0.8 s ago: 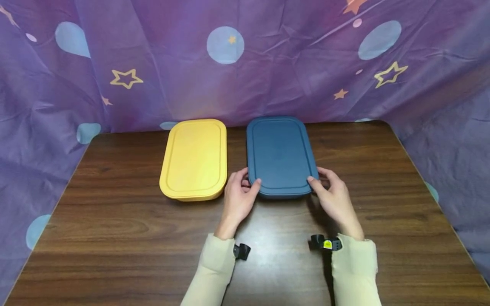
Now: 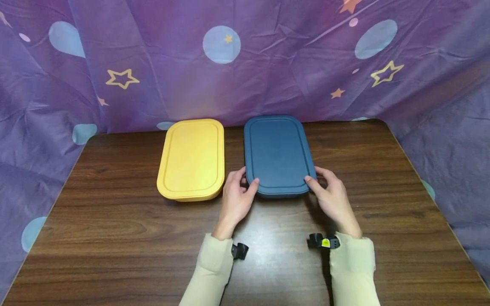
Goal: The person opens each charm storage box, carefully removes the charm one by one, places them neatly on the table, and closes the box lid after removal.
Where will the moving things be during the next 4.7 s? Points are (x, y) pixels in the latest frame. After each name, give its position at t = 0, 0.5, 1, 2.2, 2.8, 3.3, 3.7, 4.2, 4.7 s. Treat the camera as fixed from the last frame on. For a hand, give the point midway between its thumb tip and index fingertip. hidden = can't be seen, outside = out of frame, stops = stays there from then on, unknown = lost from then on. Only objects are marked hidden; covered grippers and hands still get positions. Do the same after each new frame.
blue box lid: (278, 155) (278, 154) (278, 153) (286, 142) (289, 144) (300, 142) (318, 139) (344, 138) (364, 143)
right hand: (315, 172) (315, 171) (315, 169) (325, 162) (329, 161) (340, 160) (361, 159) (390, 160) (411, 166)

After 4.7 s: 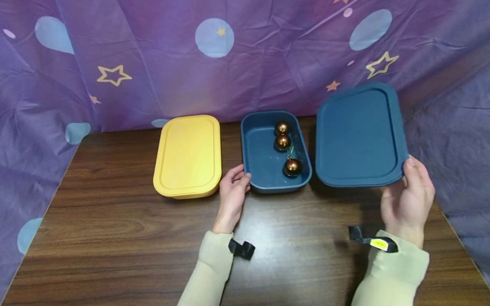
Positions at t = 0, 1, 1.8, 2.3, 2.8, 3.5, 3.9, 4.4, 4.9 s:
blue box lid: (360, 136) (381, 146) (355, 140) (349, 145) (347, 156) stops
right hand: (406, 158) (405, 155) (365, 156) (346, 163) (333, 175) (332, 182) stops

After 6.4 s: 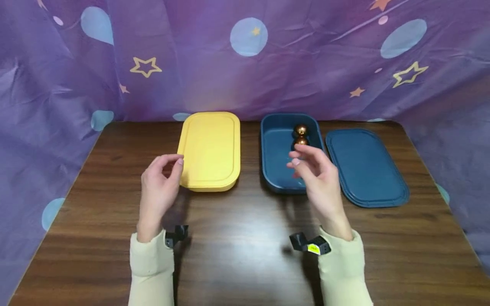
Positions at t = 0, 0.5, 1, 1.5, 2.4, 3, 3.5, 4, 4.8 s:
yellow box lid: (209, 149) (209, 149) (208, 149) (208, 149) (208, 148) (207, 141) (204, 138) (203, 138) (193, 138)
left hand: (190, 158) (180, 160) (186, 165) (187, 168) (186, 164) (184, 159) (182, 156) (179, 155) (169, 157)
right hand: (298, 154) (247, 162) (245, 168) (242, 169) (241, 166) (242, 163) (241, 163) (239, 165) (242, 167)

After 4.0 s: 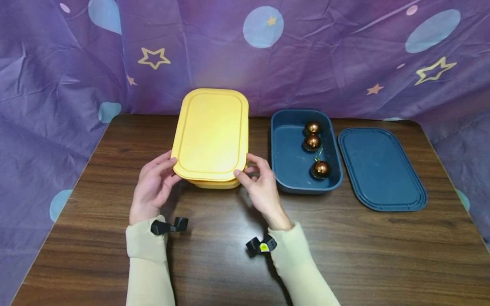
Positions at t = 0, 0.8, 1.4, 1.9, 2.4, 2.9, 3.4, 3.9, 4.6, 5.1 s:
yellow box lid: (211, 134) (201, 134) (168, 130) (140, 129) (131, 134) (122, 139) (133, 138) (153, 140) (158, 151) (159, 154)
left hand: (186, 151) (176, 153) (143, 156) (116, 157) unknown

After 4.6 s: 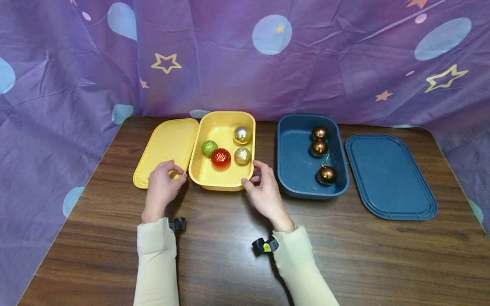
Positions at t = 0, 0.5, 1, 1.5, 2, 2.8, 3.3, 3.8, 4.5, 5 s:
left hand: (192, 175) (195, 179) (196, 180) (196, 179) (192, 170) (200, 161) stops
right hand: (255, 170) (255, 170) (255, 171) (256, 171) (256, 171) (251, 170) (241, 165) (227, 159) (219, 155) (222, 160)

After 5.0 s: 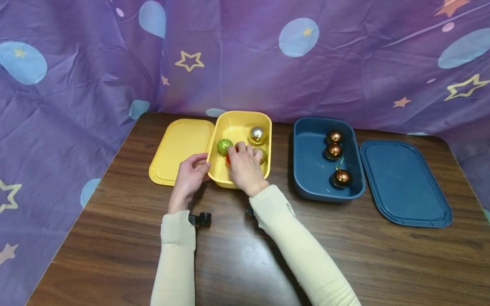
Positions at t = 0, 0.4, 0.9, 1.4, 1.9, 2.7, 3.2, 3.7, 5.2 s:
red ball ornament: (233, 157) (233, 159) (234, 158) (234, 159) (236, 159) (238, 160) (237, 166) (232, 174) (220, 205)
right hand: (238, 158) (238, 160) (238, 157) (241, 161) (244, 159) (249, 162) (247, 168) (242, 176) (231, 206)

